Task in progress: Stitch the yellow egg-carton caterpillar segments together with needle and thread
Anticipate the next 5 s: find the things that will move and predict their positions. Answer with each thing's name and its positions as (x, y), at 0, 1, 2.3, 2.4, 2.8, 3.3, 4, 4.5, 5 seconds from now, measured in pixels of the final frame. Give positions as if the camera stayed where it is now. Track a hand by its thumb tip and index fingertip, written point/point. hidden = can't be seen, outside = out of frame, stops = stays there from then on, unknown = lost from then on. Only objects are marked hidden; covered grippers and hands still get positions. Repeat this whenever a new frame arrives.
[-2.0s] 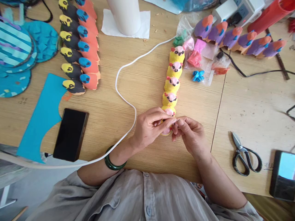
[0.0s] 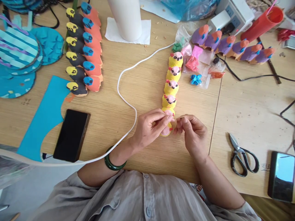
left hand: (173, 116)/(175, 123) (173, 115)/(173, 121) (172, 115)/(173, 118) (172, 115)/(173, 118) (175, 123)/(177, 122) (173, 118)/(177, 117) (174, 121)/(179, 120) (173, 120)/(177, 119) (177, 122)/(178, 125)
right hand: (182, 117)/(179, 124) (182, 115)/(178, 124) (179, 117)/(179, 123) (179, 117)/(179, 123) (180, 118)/(176, 125) (178, 118)/(176, 125) (177, 118)/(174, 126) (180, 117)/(174, 121) (174, 127)/(173, 118)

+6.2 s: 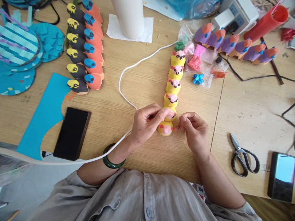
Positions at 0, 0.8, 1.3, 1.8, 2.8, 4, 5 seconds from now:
left hand: (173, 108)/(170, 120) (181, 125)/(181, 120) (177, 121)/(179, 121) (174, 113)/(175, 117) (176, 117)/(178, 117) (176, 118)/(177, 118) (176, 119)/(179, 119)
right hand: (183, 116)/(181, 124) (182, 117)/(179, 129) (179, 119)/(177, 125) (183, 116)/(179, 123) (179, 118)/(178, 122) (180, 118)/(178, 120) (179, 123)/(177, 117)

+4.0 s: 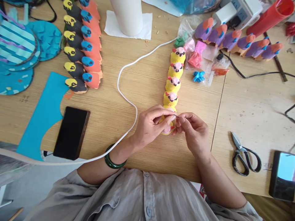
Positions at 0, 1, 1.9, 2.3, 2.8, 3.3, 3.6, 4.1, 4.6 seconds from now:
left hand: (176, 116)/(177, 116) (176, 118)/(179, 118) (176, 119)/(179, 119) (177, 119)/(178, 121) (178, 119)/(178, 122) (175, 116)/(174, 123) (177, 117)/(172, 126) (175, 113)/(168, 129) (176, 115)/(170, 130)
right hand: (180, 116)/(178, 119) (179, 122)/(177, 116) stops

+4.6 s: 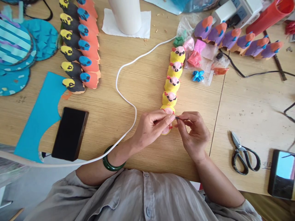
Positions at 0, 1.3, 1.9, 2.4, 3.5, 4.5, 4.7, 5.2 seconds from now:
left hand: (175, 115)/(169, 130) (175, 117)/(177, 119) (175, 119)/(175, 120) (174, 120)/(176, 120) (163, 112)/(160, 115) (163, 111)/(161, 112) (163, 110)/(162, 111) (165, 114)/(165, 107)
right hand: (177, 121)/(178, 117) (176, 121)/(177, 120) (177, 121)/(177, 121) (177, 119)/(177, 120) (182, 112)/(179, 112) (180, 113)/(177, 113) stops

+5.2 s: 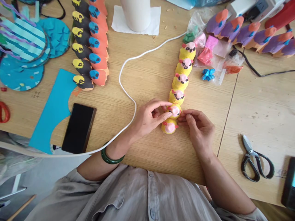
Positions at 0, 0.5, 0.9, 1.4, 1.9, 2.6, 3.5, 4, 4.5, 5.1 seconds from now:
left hand: (173, 114)/(173, 107) (171, 110)/(173, 106) (170, 108)/(172, 106) (175, 114)/(177, 106) (178, 115)/(180, 110) (177, 117)/(182, 110) (162, 103)/(176, 97) (171, 121)/(195, 106) (187, 127)/(185, 126) (185, 125)/(180, 128)
right hand: (186, 113)/(183, 113) (186, 113)/(183, 113) (186, 113)/(183, 113) (187, 114)/(184, 112) (188, 114)/(185, 112) (188, 115)/(184, 112) (190, 118)/(185, 114) (174, 125)/(173, 124) (185, 125)/(184, 124) (181, 125)/(181, 124)

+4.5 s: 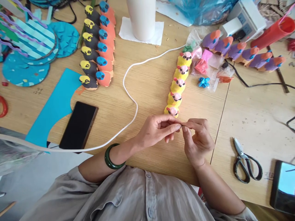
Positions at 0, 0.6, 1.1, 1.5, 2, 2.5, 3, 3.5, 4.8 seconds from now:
small thin black clay piece: (182, 126) (181, 126) (179, 125) (179, 125) (178, 125) (186, 117) hidden hidden (180, 121)
left hand: (185, 127)/(182, 127) (183, 125)/(178, 129) (180, 124)/(177, 128) (180, 124)/(176, 129) (178, 124)/(176, 128) (173, 112)/(175, 112) (171, 111)/(173, 109) (174, 113)/(174, 116) (177, 122)/(180, 120)
right hand: (182, 126)/(182, 125) (179, 126)/(179, 125) (179, 126)/(179, 124) (179, 125)/(178, 125) (177, 126)/(178, 126) (184, 119)/(184, 119) (189, 117)/(185, 123) (189, 117)/(184, 124) (182, 122)/(180, 125)

